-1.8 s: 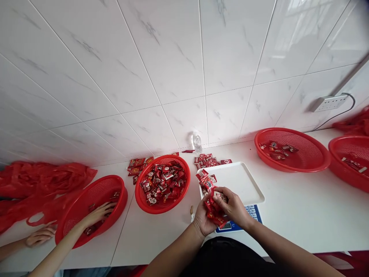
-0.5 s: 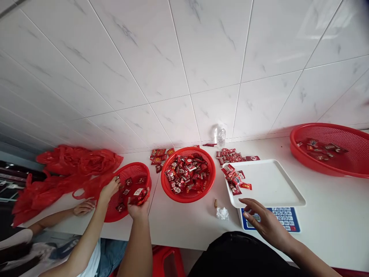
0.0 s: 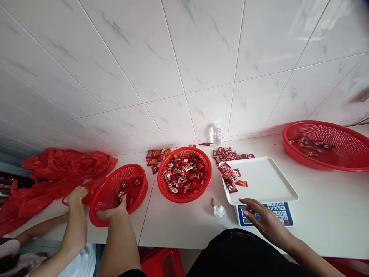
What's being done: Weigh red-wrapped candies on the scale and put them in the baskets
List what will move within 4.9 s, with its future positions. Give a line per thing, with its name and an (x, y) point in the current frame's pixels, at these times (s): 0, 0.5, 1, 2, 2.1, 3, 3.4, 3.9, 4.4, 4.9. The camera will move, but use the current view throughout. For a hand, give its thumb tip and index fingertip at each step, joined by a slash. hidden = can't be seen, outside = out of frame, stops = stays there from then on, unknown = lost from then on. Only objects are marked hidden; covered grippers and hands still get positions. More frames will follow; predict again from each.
bunch of red-wrapped candies: hidden hidden hidden (190, 176) (187, 175) (274, 203) (280, 188) (279, 174) stops
right hand: (246, 212)/(239, 201) (250, 211)/(242, 202) (257, 211)/(249, 202) (254, 212)/(246, 204) (253, 213)/(245, 204) (261, 197)/(251, 188) (269, 184)/(267, 180) (277, 185)/(280, 178) (276, 186)/(271, 181) (274, 189)/(269, 185)

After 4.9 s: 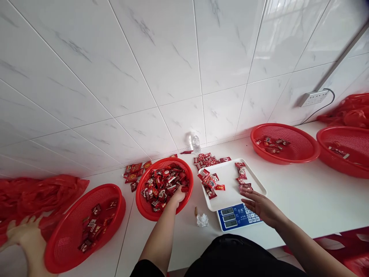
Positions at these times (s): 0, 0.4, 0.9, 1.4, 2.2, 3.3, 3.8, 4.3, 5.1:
small bunch of red-wrapped candies: hidden (176, 192) (235, 202) (253, 195) (247, 178) (245, 176) stops
left hand: (189, 192)/(185, 186) (180, 194)/(177, 187) (235, 213)/(239, 200) (253, 212)/(249, 183) (216, 216)/(213, 205) (218, 223)/(216, 213) (192, 206)/(192, 200) (177, 210)/(171, 201) (174, 202)/(174, 193)
right hand: (245, 192)/(242, 189) (244, 194)/(241, 190) (239, 197)/(229, 199) (251, 184)/(247, 185) (250, 179)/(249, 173) (240, 185)/(236, 169) (240, 191)/(233, 174) (247, 199)/(246, 182) (238, 206)/(235, 190)

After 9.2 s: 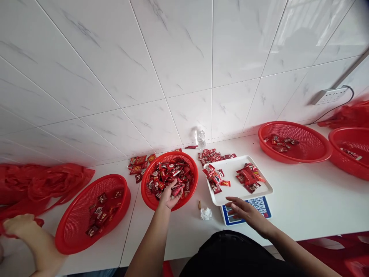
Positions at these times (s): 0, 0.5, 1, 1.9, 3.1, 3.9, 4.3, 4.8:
handful of red candy packets: (177, 189) (232, 202) (232, 206) (236, 207) (227, 209) (233, 206) (232, 210) (212, 206)
left hand: (178, 181)/(177, 181) (238, 208)/(236, 197) (194, 187)/(194, 185) (189, 192)/(186, 191) (221, 194)/(220, 191) (230, 194)/(237, 192) (229, 195)/(235, 195) (207, 194)/(210, 192)
right hand: (233, 205)/(226, 199) (232, 194)/(224, 199) (234, 202)/(228, 198) (238, 201)/(233, 200) (236, 206)/(229, 195) (233, 202)/(228, 186) (237, 204)/(234, 181) (241, 174)/(243, 163)

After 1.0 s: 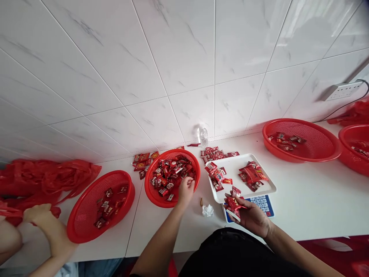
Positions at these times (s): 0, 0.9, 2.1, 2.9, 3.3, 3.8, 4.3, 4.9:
handful of red candy packets: (233, 203) (237, 204) (228, 206) (233, 203) (232, 207) (213, 202) (209, 207) (210, 205)
left hand: (195, 184)/(195, 182) (191, 188)/(188, 188) (222, 191)/(221, 189) (230, 192)/(237, 189) (230, 192)/(236, 193) (208, 191)/(211, 189) (204, 194)/(207, 191) (206, 193)/(208, 191)
right hand: (235, 199)/(229, 196) (239, 198)/(233, 197) (236, 203)/(230, 193) (233, 199)/(229, 183) (238, 201)/(234, 178) (243, 172)/(245, 161) (210, 185)/(207, 169) (218, 168)/(218, 169)

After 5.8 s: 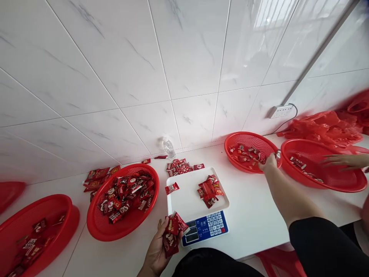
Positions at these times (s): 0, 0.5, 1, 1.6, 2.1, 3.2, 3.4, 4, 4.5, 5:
bunch of red-wrapped candies: (210, 190) (210, 190) (210, 190) (210, 190) (210, 190) (210, 190) (184, 201) (181, 206) stops
handful of red candy packets: (174, 233) (170, 241) (151, 255) (169, 237) (179, 231) (159, 243) (161, 242) (176, 246) (176, 242) (177, 241)
pile of red-and-white candies: (264, 158) (256, 170) stops
single red-wrapped candy: (172, 188) (172, 188) (174, 201) hidden hidden hidden hidden hidden hidden hidden
left hand: (168, 219)/(171, 215) (166, 226)/(169, 223) (148, 238)/(153, 230) (167, 222)/(171, 218) (182, 218)/(184, 213) (159, 230)/(163, 229) (162, 229)/(164, 228) (180, 232)/(183, 226) (173, 221)/(180, 218) (167, 222)/(169, 217)
right hand: (258, 148)/(253, 146) (207, 177)/(206, 171) (176, 204)/(170, 201) (218, 175)/(215, 170) (183, 220)/(179, 214) (198, 183)/(202, 175) (189, 196)/(191, 186) (186, 230)/(177, 228) (189, 225)/(183, 219) (192, 226)/(184, 228)

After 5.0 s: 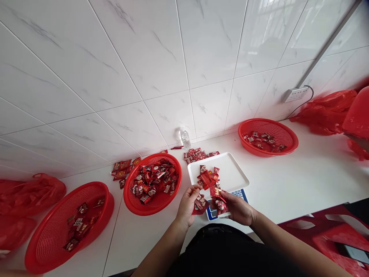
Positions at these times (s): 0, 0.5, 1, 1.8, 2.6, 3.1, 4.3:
bunch of red-wrapped candies: (208, 178) (208, 178) (208, 178) (208, 178) (208, 178) (208, 178) (211, 171)
handful of red candy packets: (210, 204) (209, 205) (207, 207) (207, 211) (206, 210) (207, 208) (192, 212)
single red-and-white candy: hidden hidden hidden (218, 204) (228, 169) stops
left hand: (200, 190)/(199, 187) (196, 187)/(196, 182) (198, 190)/(202, 191) (207, 200)/(209, 198) (208, 199)/(210, 197) (210, 197)/(211, 195) (193, 201)/(193, 201)
right hand: (221, 192)/(214, 195) (218, 199)/(212, 199) (215, 203)/(209, 204) (212, 204)/(212, 205) (225, 188)/(223, 178) (224, 183)/(220, 175) (204, 180)/(202, 174)

